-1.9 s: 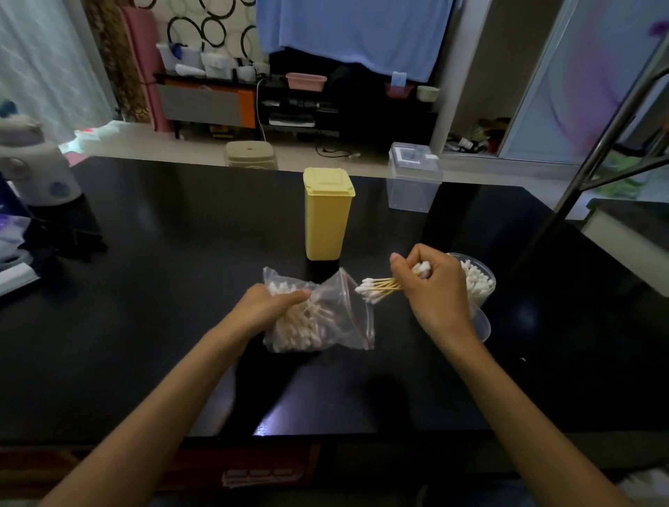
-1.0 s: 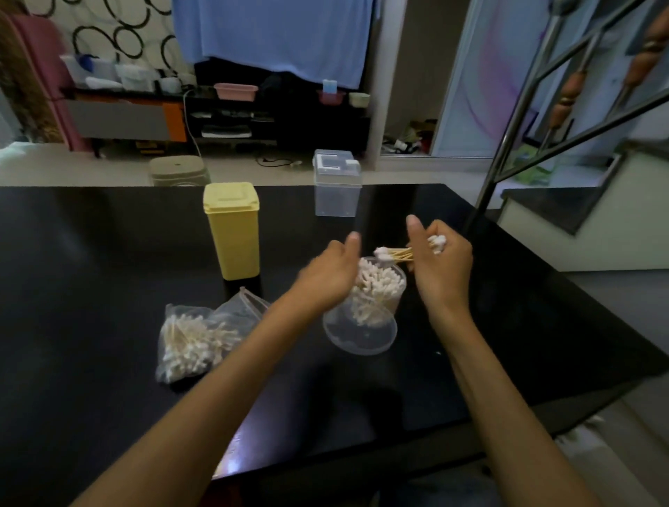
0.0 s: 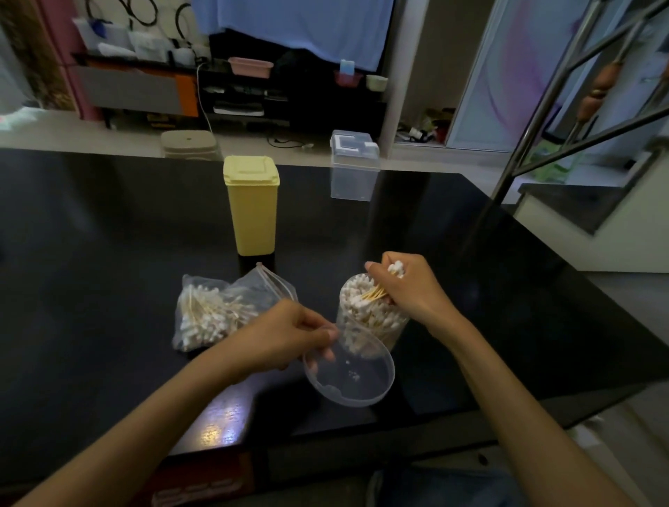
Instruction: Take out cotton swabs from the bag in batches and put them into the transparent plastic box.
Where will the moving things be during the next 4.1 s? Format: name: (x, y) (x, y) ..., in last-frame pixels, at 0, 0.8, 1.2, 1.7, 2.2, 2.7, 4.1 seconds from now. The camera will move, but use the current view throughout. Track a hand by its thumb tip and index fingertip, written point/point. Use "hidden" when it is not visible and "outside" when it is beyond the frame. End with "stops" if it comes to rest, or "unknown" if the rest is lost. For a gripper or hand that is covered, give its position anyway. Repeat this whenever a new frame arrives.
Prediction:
clear zip bag of cotton swabs: (228, 309) (228, 309) (228, 309) (228, 309) (228, 309) (228, 309) (229, 331)
round clear plastic box with hinged lid: (372, 315) (361, 315) (378, 270) stops
left hand: (339, 327)/(345, 334) (339, 329)/(345, 335) (332, 289)/(340, 274) (392, 369)/(396, 294) (368, 366)/(368, 293) (360, 271)/(371, 241) (210, 361)/(196, 265)
right hand: (366, 261)/(382, 283) (348, 293)/(350, 315) (376, 288)/(367, 291) (394, 347)/(384, 302) (388, 343)/(378, 314) (399, 271)/(393, 248) (273, 326)/(270, 329)

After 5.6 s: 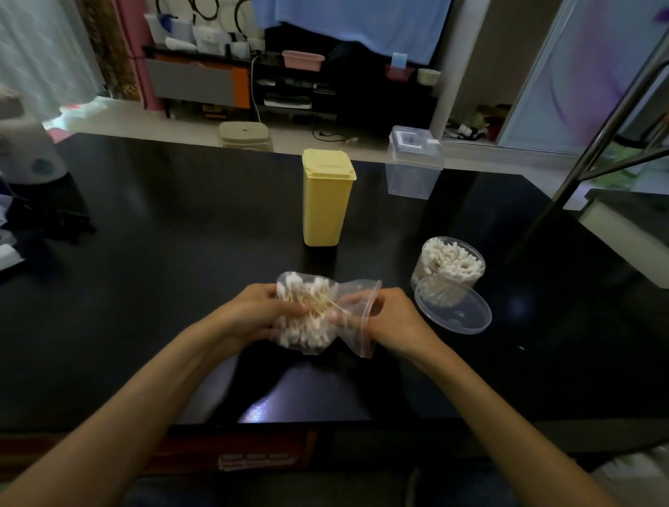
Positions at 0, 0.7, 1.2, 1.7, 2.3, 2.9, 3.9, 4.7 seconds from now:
left hand: (308, 313)/(310, 304) (326, 317)/(325, 294) (308, 298)/(319, 293) (307, 299)/(319, 294) (319, 323)/(317, 297) (327, 319)/(333, 300) (309, 317)/(317, 297) (312, 314)/(316, 308)
right hand: (326, 318)/(334, 307) (329, 323)/(333, 313) (337, 311)/(338, 307) (330, 311)/(333, 305) (340, 312)/(335, 302) (331, 301)/(324, 305) (348, 303)/(345, 308) (337, 298)/(322, 298)

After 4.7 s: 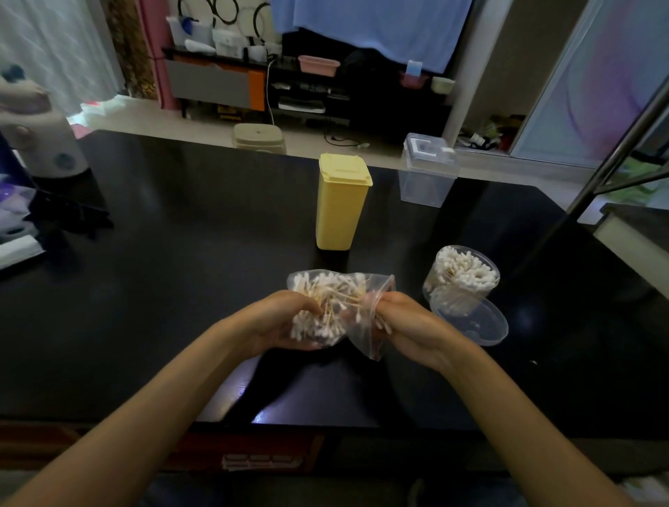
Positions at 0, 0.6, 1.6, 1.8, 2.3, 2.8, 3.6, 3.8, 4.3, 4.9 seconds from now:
clear zip bag of cotton swabs: (334, 309) (331, 307) (303, 293) stops
bunch of cotton swabs: (370, 312) (360, 310) (443, 247) (471, 252) (483, 257) (494, 258) (502, 250) (501, 250) (489, 246) (483, 230)
left hand: (323, 317)/(328, 312) (333, 336)/(337, 252) (412, 195)/(412, 239) (466, 204)/(456, 257) (479, 224)/(477, 252) (501, 228)/(496, 250) (487, 236)/(492, 254) (488, 238)/(493, 257) (480, 233)/(483, 249) (471, 185)/(481, 217)
right hand: (350, 303)/(335, 302) (354, 304)/(339, 310) (445, 248)/(421, 239) (467, 249)/(449, 244) (488, 239)/(472, 247) (502, 230)/(483, 242) (539, 210)/(509, 234) (530, 209)/(509, 241) (499, 225)/(491, 231) (503, 223)/(479, 226)

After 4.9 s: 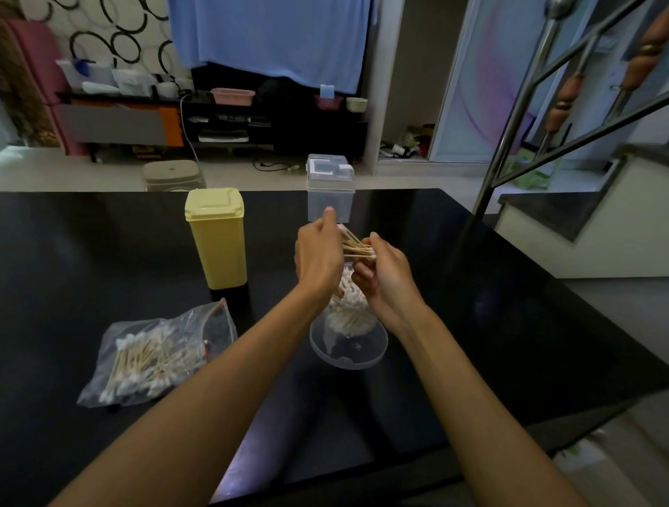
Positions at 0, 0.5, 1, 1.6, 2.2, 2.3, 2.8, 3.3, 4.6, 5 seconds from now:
round clear plastic box with hinged lid: (352, 304) (352, 304) (352, 304) (352, 304) (352, 304) (352, 304) (365, 327) (363, 330) stops
bunch of cotton swabs: (353, 246) (365, 248) (367, 252) (369, 245) (393, 261) (390, 268) (382, 297) (373, 307) (360, 316) hidden
left hand: (331, 204)/(348, 233) (350, 210)/(360, 238) (361, 217)/(366, 243) (359, 221)/(361, 256) (326, 248)/(323, 249) (331, 272)/(331, 264) (345, 290)/(347, 267) (346, 292)/(356, 279) (344, 293)/(355, 286) (338, 311)/(346, 286)
right hand: (370, 236)/(351, 242) (379, 221)/(364, 238) (378, 229)/(371, 243) (380, 218)/(377, 238) (391, 244)/(395, 259) (387, 253)/(392, 267) (378, 274)/(393, 293) (370, 284)/(381, 304) (352, 333)/(342, 323) (358, 352)/(343, 305)

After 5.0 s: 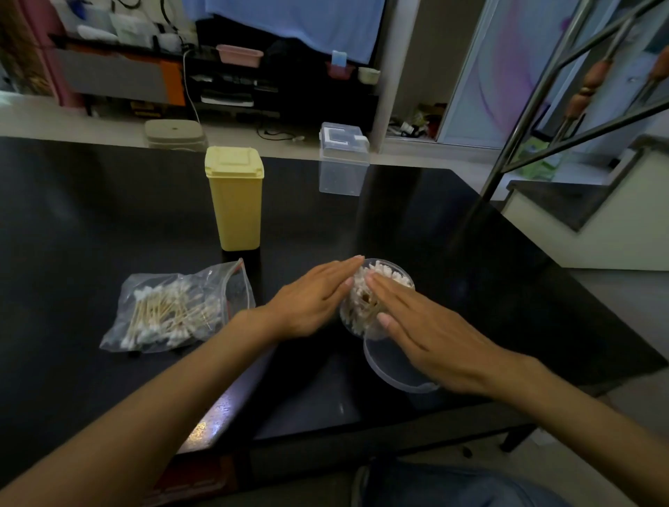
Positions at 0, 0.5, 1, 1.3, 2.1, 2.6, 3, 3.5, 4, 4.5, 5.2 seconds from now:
clear zip bag of cotton swabs: (180, 308) (180, 308) (180, 308) (180, 308) (210, 313) (296, 314) (288, 318) (284, 302) (278, 313) (278, 334) (273, 316)
round clear plastic box with hinged lid: (374, 298) (379, 297) (380, 298) (401, 281) (395, 281) stops
left hand: (356, 278)/(363, 255) (354, 279)/(364, 254) (355, 277)/(362, 253) (380, 259)/(384, 239) (202, 299)/(194, 281) (276, 314)/(280, 283) (258, 290)/(249, 275) (254, 281)/(249, 281) (257, 286)/(257, 286) (291, 331)/(278, 318) (267, 298)/(275, 297)
right hand: (377, 317)/(364, 272) (383, 322)/(360, 292) (398, 323)/(376, 291) (417, 292)/(398, 273) (273, 308)/(258, 304) (330, 304)/(323, 314) (332, 322)/(328, 311) (324, 315)/(322, 290) (300, 352)/(310, 298) (291, 362)/(300, 317) (314, 323)/(308, 315)

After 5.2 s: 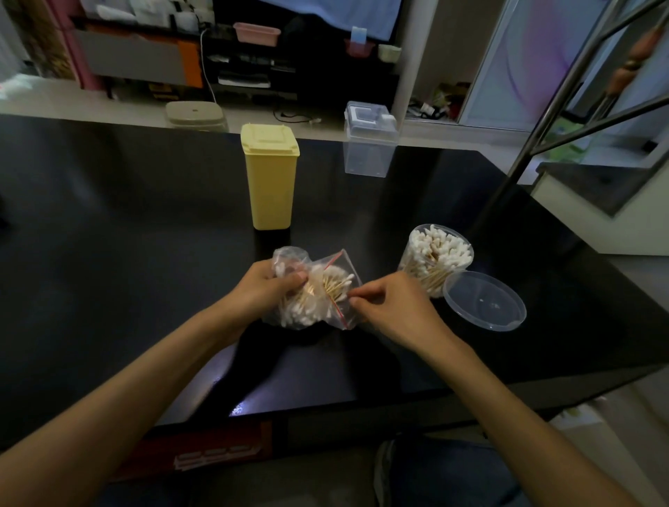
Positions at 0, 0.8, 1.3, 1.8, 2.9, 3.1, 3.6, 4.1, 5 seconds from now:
clear zip bag of cotton swabs: (314, 292) (321, 294) (318, 306) (323, 301) (325, 308) (325, 302) (324, 312) (314, 316) (309, 303)
left hand: (305, 274)/(312, 274) (322, 287)/(327, 272) (341, 279)/(338, 274) (330, 269)/(339, 273) (343, 273)/(337, 271) (334, 263)/(329, 263) (351, 316)/(337, 283) (329, 316)/(339, 288) (328, 299)/(331, 280)
right hand: (351, 299)/(343, 292) (341, 286)/(337, 282) (338, 298)/(332, 297) (332, 285)/(334, 295) (327, 294)/(338, 302) (333, 294)/(341, 302) (330, 291)/(333, 286) (317, 282)/(334, 270) (321, 257)/(332, 272)

